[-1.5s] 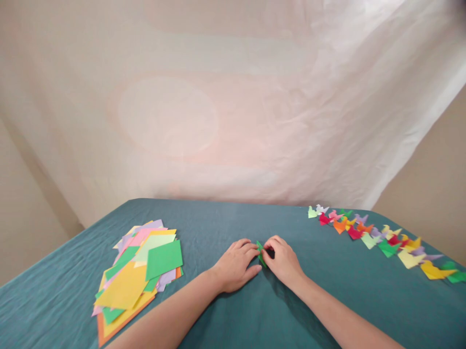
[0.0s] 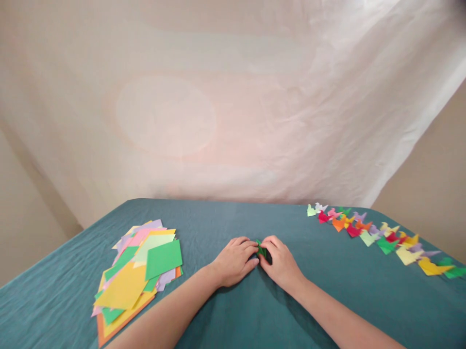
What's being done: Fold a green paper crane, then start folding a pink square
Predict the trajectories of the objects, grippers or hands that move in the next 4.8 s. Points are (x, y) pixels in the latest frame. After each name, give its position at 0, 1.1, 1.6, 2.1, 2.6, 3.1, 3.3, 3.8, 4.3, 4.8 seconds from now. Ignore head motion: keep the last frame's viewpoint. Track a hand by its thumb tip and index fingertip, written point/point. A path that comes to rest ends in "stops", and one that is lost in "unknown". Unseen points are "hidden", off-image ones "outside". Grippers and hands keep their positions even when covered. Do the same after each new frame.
right hand: (264, 255)/(260, 251) (261, 260)/(255, 253) (257, 264)/(256, 256) (260, 279)/(257, 257) (260, 284)/(257, 257) (267, 291)/(264, 270) (264, 270)/(264, 269) (265, 254)/(254, 249) stops

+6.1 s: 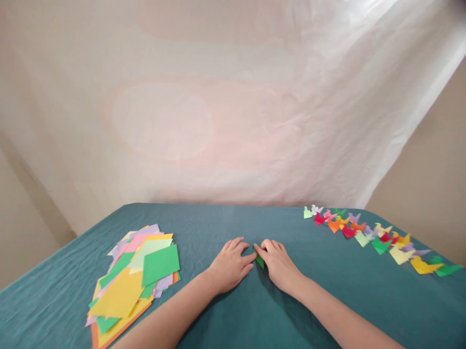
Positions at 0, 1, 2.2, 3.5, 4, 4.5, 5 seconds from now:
left hand: (252, 266)/(259, 256) (252, 266)/(259, 257) (253, 267)/(258, 257) (254, 265)/(259, 257) (252, 266)/(259, 257) (251, 265)/(257, 258) (266, 254)/(269, 244)
right hand: (264, 255)/(254, 248) (264, 255)/(253, 247) (267, 254)/(253, 243) (283, 278)/(260, 268) (260, 255)/(262, 251) (260, 254)/(262, 253) (271, 252)/(271, 247)

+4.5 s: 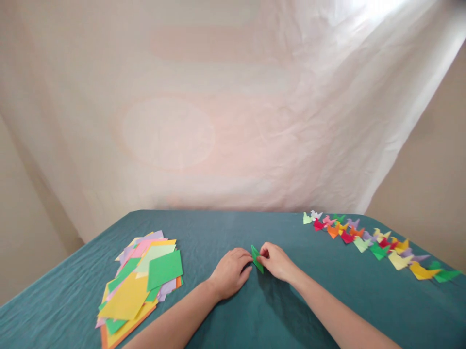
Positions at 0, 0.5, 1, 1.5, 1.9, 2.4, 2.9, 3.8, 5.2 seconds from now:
partly folded green paper crane: (257, 259) (265, 260) (266, 267) (264, 264) (258, 261) (260, 261) (261, 267) (259, 270) (259, 270)
left hand: (251, 270)/(257, 263) (264, 259)/(268, 249) (263, 265)/(266, 260) (261, 260)/(259, 259) (261, 257)/(259, 257) (264, 259)/(262, 261) (263, 260)/(265, 266) (265, 262)/(266, 266) (267, 264)/(267, 264)
right hand: (261, 259)/(262, 258) (270, 257)/(270, 252) (269, 264)/(270, 259) (268, 255)/(266, 263) (261, 265)/(263, 271) (260, 268)/(265, 276) (267, 255)/(262, 254) (267, 259)/(262, 257) (270, 261)/(267, 263)

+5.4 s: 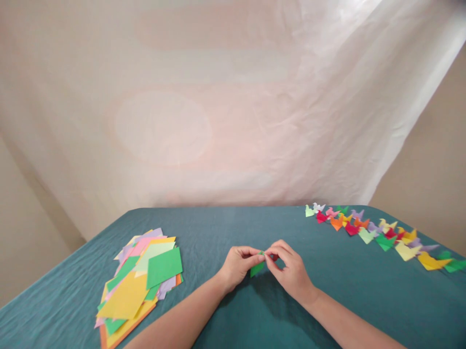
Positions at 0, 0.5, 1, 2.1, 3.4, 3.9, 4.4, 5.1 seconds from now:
partly folded green paper crane: (258, 265) (257, 264) (256, 263) (253, 260) (261, 256) stops
left hand: (266, 258)/(267, 259) (264, 257)/(265, 258) (264, 255)/(265, 257) (258, 250)/(260, 257) (263, 253)/(264, 253) (263, 254)/(263, 253) (266, 258)/(264, 253) (267, 261)/(266, 256)

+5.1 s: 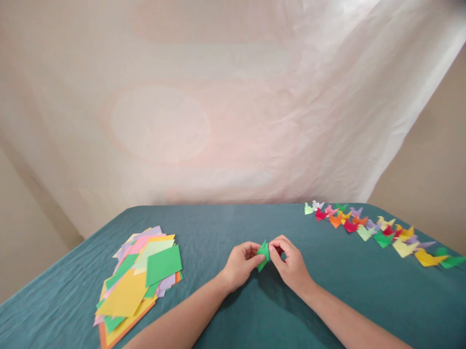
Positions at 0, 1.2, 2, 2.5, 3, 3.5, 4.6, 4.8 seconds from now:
left hand: (267, 258)/(265, 254) (264, 259)/(257, 240) (267, 264)/(259, 240) (256, 264)/(265, 251) (261, 267)/(267, 265) (264, 268)/(267, 269) stops
right hand: (272, 248)/(270, 253) (267, 248)/(268, 256) (270, 245)/(270, 252) (268, 249)/(268, 257) (267, 255)/(270, 261) (269, 261)/(266, 265) (271, 269)/(266, 272) (271, 268)/(267, 271)

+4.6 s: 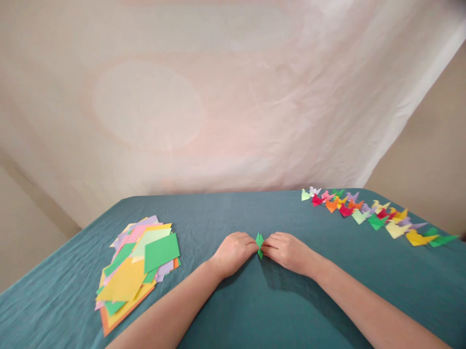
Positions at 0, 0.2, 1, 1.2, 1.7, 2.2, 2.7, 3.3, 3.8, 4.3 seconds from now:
left hand: (258, 253)/(259, 253) (259, 251)/(259, 253) (257, 245)/(256, 246) (257, 245)/(255, 246) (258, 250)/(260, 243) stops
right hand: (266, 253)/(261, 257) (266, 252)/(262, 255) (265, 243)/(264, 249) (264, 242)/(265, 249) (264, 242)/(266, 247) (263, 242)/(266, 247) (263, 241)/(267, 248) (263, 241)/(267, 247) (266, 243)/(262, 246) (265, 245)/(262, 246)

